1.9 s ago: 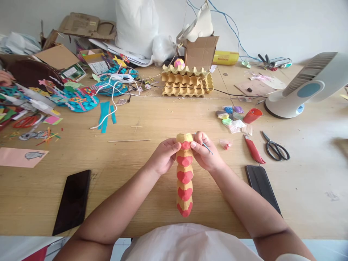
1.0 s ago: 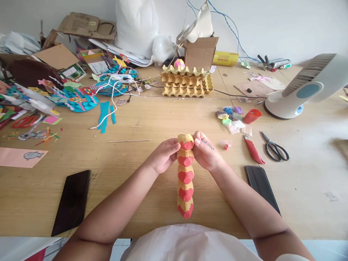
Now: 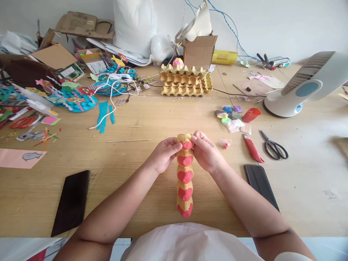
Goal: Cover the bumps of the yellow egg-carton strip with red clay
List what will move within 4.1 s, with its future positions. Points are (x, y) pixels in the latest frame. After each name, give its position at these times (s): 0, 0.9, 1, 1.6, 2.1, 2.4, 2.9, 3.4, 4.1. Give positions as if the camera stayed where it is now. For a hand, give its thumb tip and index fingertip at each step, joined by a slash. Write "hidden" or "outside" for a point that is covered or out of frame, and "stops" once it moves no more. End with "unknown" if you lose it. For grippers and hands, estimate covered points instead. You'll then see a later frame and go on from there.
thin blue sculpting tool: (208, 143) (205, 143) (204, 145) (206, 145) (201, 146) (203, 148) stops
right hand: (192, 135)/(198, 143) (190, 138)/(198, 142) (189, 138)/(198, 142) (190, 139)/(200, 142) (184, 146)/(197, 143) (183, 148)/(200, 146) (184, 146)/(200, 148) (185, 149)/(200, 147) (186, 151)/(201, 148)

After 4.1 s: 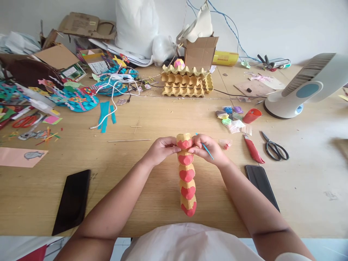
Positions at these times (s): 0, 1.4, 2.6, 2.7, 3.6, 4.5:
yellow egg-carton strip with red clay: (186, 174) (181, 175) (185, 172) (186, 175) (186, 184) (187, 183)
thin blue sculpting tool: (206, 149) (207, 147) (212, 137) (212, 139) (211, 141) (207, 141)
left hand: (183, 149)/(182, 148) (179, 144)/(179, 144) (180, 139)/(177, 138) (181, 140)/(179, 140) (184, 143)/(184, 138) (182, 143)/(184, 136)
right hand: (187, 151)/(202, 148) (189, 149)/(201, 147) (202, 130)/(200, 134) (202, 132)/(201, 137) (196, 139)/(200, 143) (193, 138)/(198, 141)

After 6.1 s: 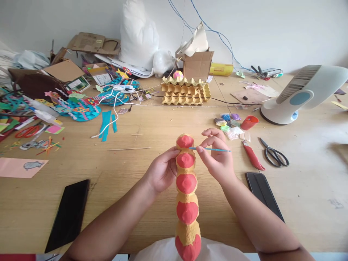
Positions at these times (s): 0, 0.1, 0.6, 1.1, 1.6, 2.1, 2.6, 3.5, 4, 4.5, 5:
yellow egg-carton strip with red clay: (186, 189) (187, 189) (191, 187) (191, 187) (188, 188) (190, 188) (191, 183) (189, 189) stops
thin blue sculpting tool: (210, 149) (211, 149) (206, 149) (205, 151) (211, 147) (206, 152) (206, 153) (206, 148) (206, 147) (207, 147) (206, 143)

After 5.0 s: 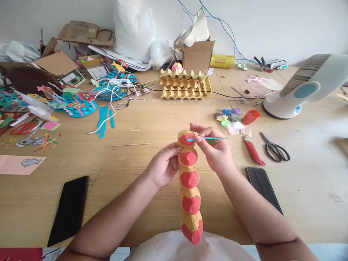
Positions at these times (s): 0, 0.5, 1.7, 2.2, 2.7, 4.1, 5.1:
yellow egg-carton strip with red clay: (189, 183) (189, 184) (189, 186) (189, 187) (189, 182) (182, 177) (182, 175)
thin blue sculpting tool: (207, 138) (208, 138) (210, 137) (209, 137) (208, 138) (202, 149) hidden
left hand: (184, 147)/(187, 141) (184, 148)/(187, 145) (185, 149)/(188, 146) (185, 149)/(189, 146) (184, 147)/(187, 143) (184, 143)/(181, 137) (181, 140)/(181, 134)
right hand: (195, 135)/(199, 140) (195, 135)/(200, 139) (195, 135)/(200, 140) (195, 135)/(200, 140) (197, 134)/(201, 139) (186, 140)/(186, 148) (189, 136)/(185, 142)

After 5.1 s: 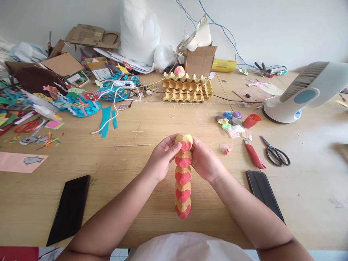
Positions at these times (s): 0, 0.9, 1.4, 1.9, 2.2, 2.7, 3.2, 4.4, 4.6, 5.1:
left hand: (183, 142)/(183, 136) (183, 143)/(180, 136) (184, 147)/(178, 130) (185, 148)/(179, 132) (179, 142)/(176, 130) (180, 143)/(183, 147) (178, 142)/(180, 151) (184, 142)/(185, 150) (180, 137)/(186, 146) (182, 141)/(181, 147)
right hand: (191, 138)/(187, 144) (190, 142)/(185, 147) (184, 147)/(185, 149) (185, 147)/(187, 151) (189, 145)/(188, 147) (193, 144)/(188, 148) (190, 147)/(189, 150) (188, 142)/(188, 150) stops

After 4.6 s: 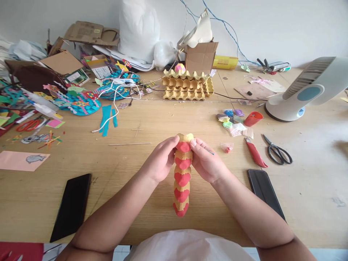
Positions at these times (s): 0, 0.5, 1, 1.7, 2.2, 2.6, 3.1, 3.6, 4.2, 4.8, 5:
left hand: (180, 135)/(187, 144) (183, 139)/(182, 145) (183, 138)/(189, 145) (177, 132)/(186, 141) (182, 139)/(185, 148) (182, 138)/(183, 148) (182, 139)/(184, 146) (180, 137)/(183, 146) (187, 149)/(184, 146) (189, 150)/(183, 148) (189, 150)/(181, 149)
right hand: (192, 138)/(189, 148) (189, 139)/(187, 149) (191, 139)/(193, 149) (195, 139)/(193, 146) (196, 140)/(195, 147) (194, 140)/(193, 148) (194, 137)/(191, 145) (193, 139)/(190, 147) (194, 136)/(190, 147) (185, 147)/(189, 151) (186, 146)/(189, 151)

